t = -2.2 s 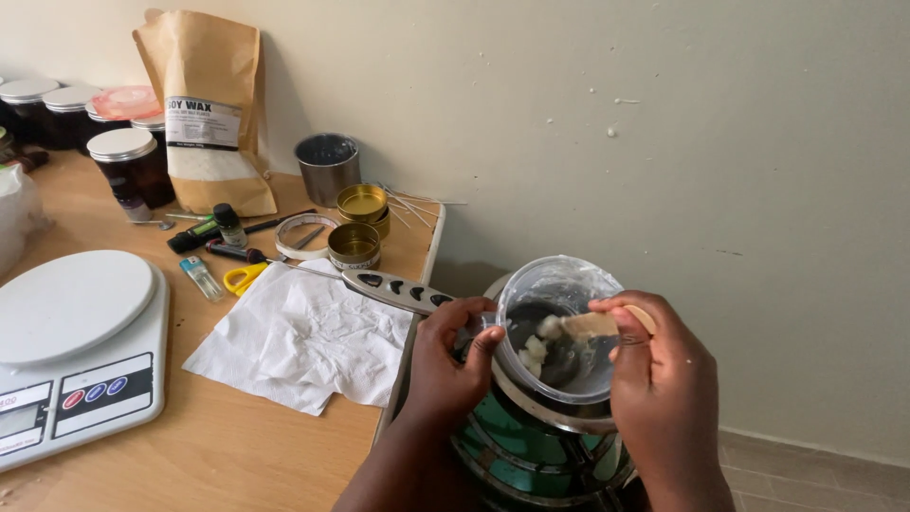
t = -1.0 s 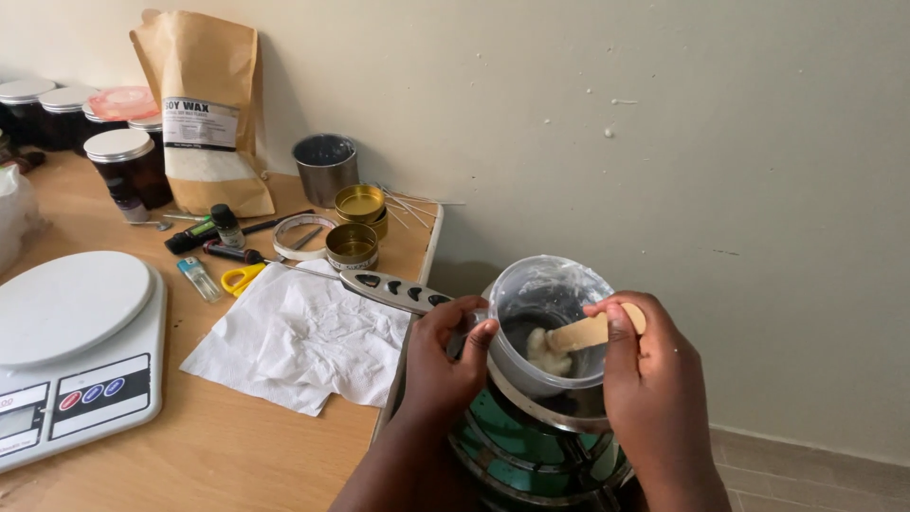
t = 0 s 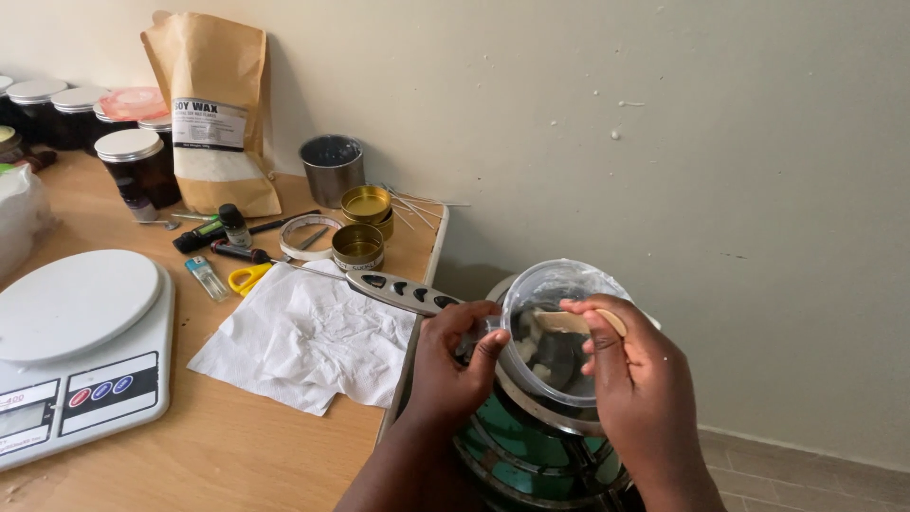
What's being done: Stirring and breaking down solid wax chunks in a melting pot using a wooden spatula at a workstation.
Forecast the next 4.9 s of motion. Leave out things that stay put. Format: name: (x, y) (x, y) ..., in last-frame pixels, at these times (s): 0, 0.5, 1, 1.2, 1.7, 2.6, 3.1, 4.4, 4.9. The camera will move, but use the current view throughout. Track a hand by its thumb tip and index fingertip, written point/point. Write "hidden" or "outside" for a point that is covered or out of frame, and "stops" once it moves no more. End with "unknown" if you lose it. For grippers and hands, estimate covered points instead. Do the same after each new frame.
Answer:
wooden spatula: (577, 323) (570, 338) (563, 320) (583, 349) (577, 325) (592, 323) (627, 354) (634, 284) (575, 255)
right hand: (597, 320)/(574, 314) (595, 315)/(568, 326) (582, 323)/(556, 318) (601, 321)/(580, 327) (619, 309)/(594, 312) (629, 332)/(599, 319) (649, 310)/(624, 323) (667, 249)/(648, 260) (592, 212)/(581, 225)

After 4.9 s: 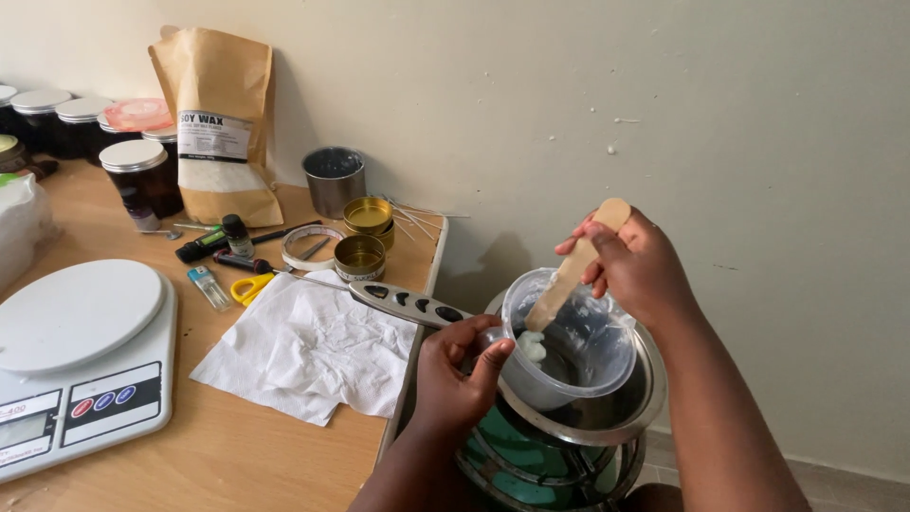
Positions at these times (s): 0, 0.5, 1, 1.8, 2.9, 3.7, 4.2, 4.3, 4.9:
wooden spatula: (576, 266) (604, 281) (551, 276) (631, 312) (554, 311) (622, 343) (603, 292) (592, 287) (583, 289)
right hand: (592, 225)/(581, 237) (615, 235)/(602, 253) (561, 238)/(550, 258) (668, 278)/(657, 272) (553, 302)/(543, 321) (635, 316)/(628, 357) (621, 265)/(628, 265) (608, 257)/(611, 256) (598, 231)/(602, 246)

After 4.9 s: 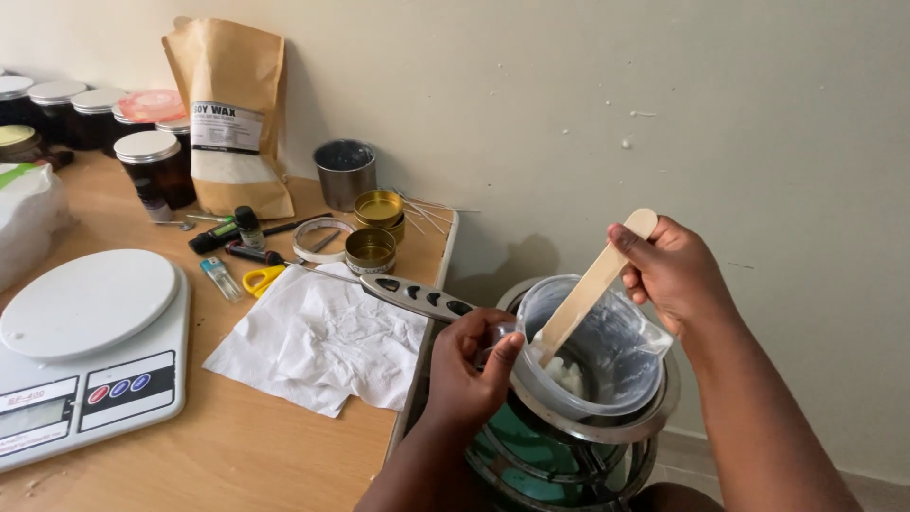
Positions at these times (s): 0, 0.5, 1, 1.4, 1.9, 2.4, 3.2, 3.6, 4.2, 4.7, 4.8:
wooden spatula: (596, 284) (641, 245) (721, 242) (730, 284) (689, 254) (681, 270) (613, 347) (590, 329) (635, 345) (621, 357) (619, 357)
right hand: (613, 225)/(616, 241) (682, 191)/(677, 210) (802, 174)/(783, 207) (781, 226)/(778, 251) (741, 202)/(733, 220) (714, 215)/(707, 237) (627, 309)/(602, 324) (619, 306)/(584, 314) (676, 319)/(648, 325) (649, 324)/(617, 343) (646, 324)/(619, 341)

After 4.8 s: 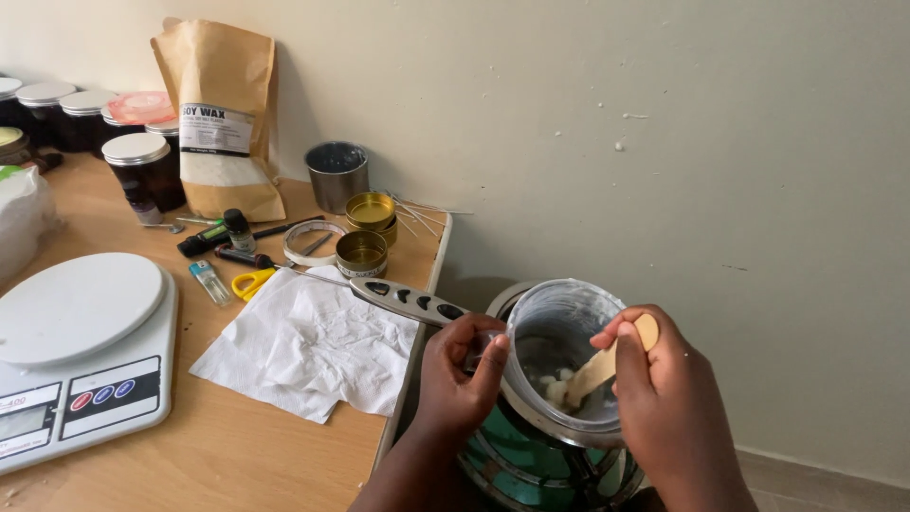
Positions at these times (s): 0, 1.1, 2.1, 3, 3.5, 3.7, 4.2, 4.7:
wooden spatula: (607, 363) (589, 368) (588, 366) (611, 350) (588, 360) (614, 356) (595, 365) (615, 344)
left hand: (504, 338)/(510, 340) (499, 337)/(506, 343) (495, 329)/(482, 360) (497, 325)/(468, 368) stops
right hand: (634, 330)/(608, 346) (608, 337)/(589, 359) (613, 336)/(584, 351) (623, 341)/(599, 347) (623, 335)/(596, 347) (636, 341)/(608, 343) (625, 335)/(595, 351) (633, 338)/(606, 337)

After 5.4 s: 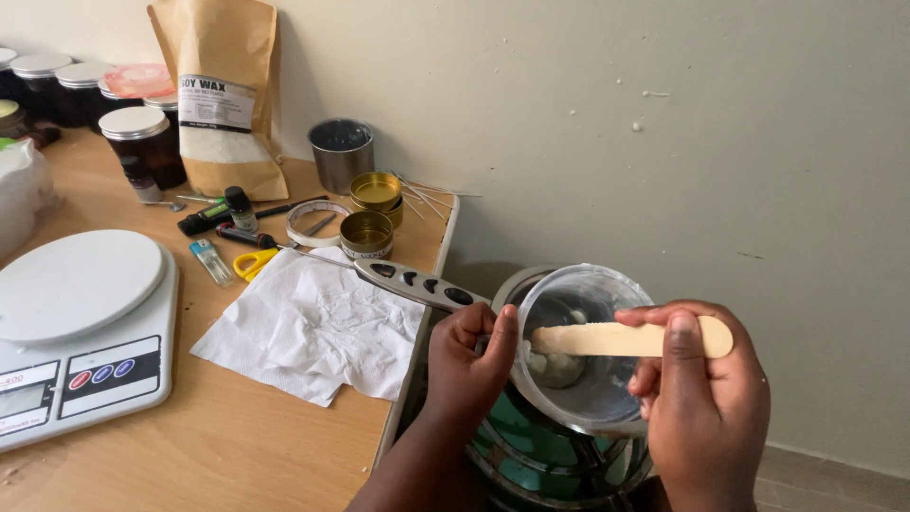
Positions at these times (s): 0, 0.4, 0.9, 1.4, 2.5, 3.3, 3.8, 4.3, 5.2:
wooden spatula: (630, 340) (635, 328) (633, 332) (606, 351) (623, 325) (598, 327) (618, 331) (586, 354) (643, 337)
right hand: (671, 318)/(639, 328) (658, 317)/(629, 321) (653, 329)/(626, 327) (634, 324)/(606, 334) (656, 317)/(644, 315) (636, 316)/(611, 315) (630, 333)/(606, 327) (605, 331)/(585, 342) (672, 320)/(650, 320)

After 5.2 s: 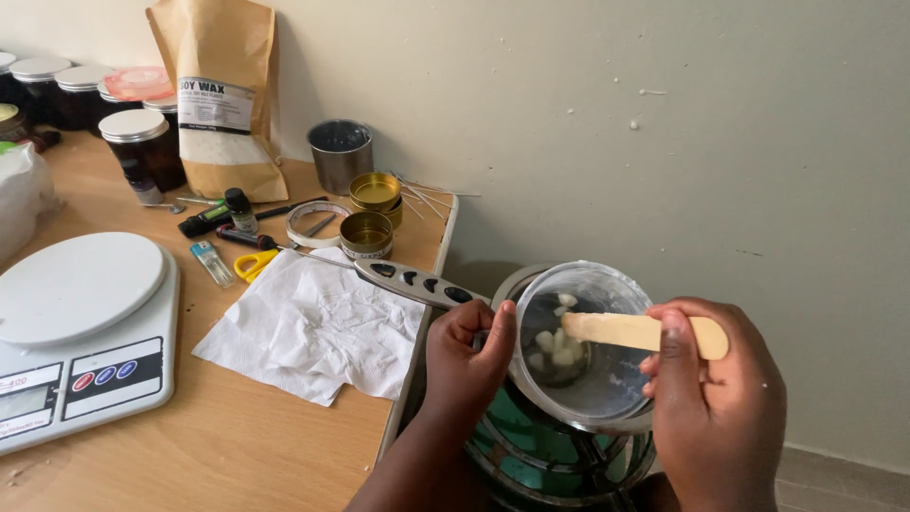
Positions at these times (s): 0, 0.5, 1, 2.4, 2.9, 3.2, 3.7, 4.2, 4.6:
wooden spatula: (643, 333) (625, 326) (659, 323) (630, 326) (635, 326) (614, 336) (617, 328) (597, 350) (612, 327)
right hand: (671, 315)/(650, 316) (641, 329)/(618, 324) (691, 312)/(670, 310) (656, 331)/(637, 328) (666, 320)/(644, 317) (662, 316)/(637, 317) (642, 339)/(614, 326) (624, 326)/(603, 333) (641, 350)/(607, 326)

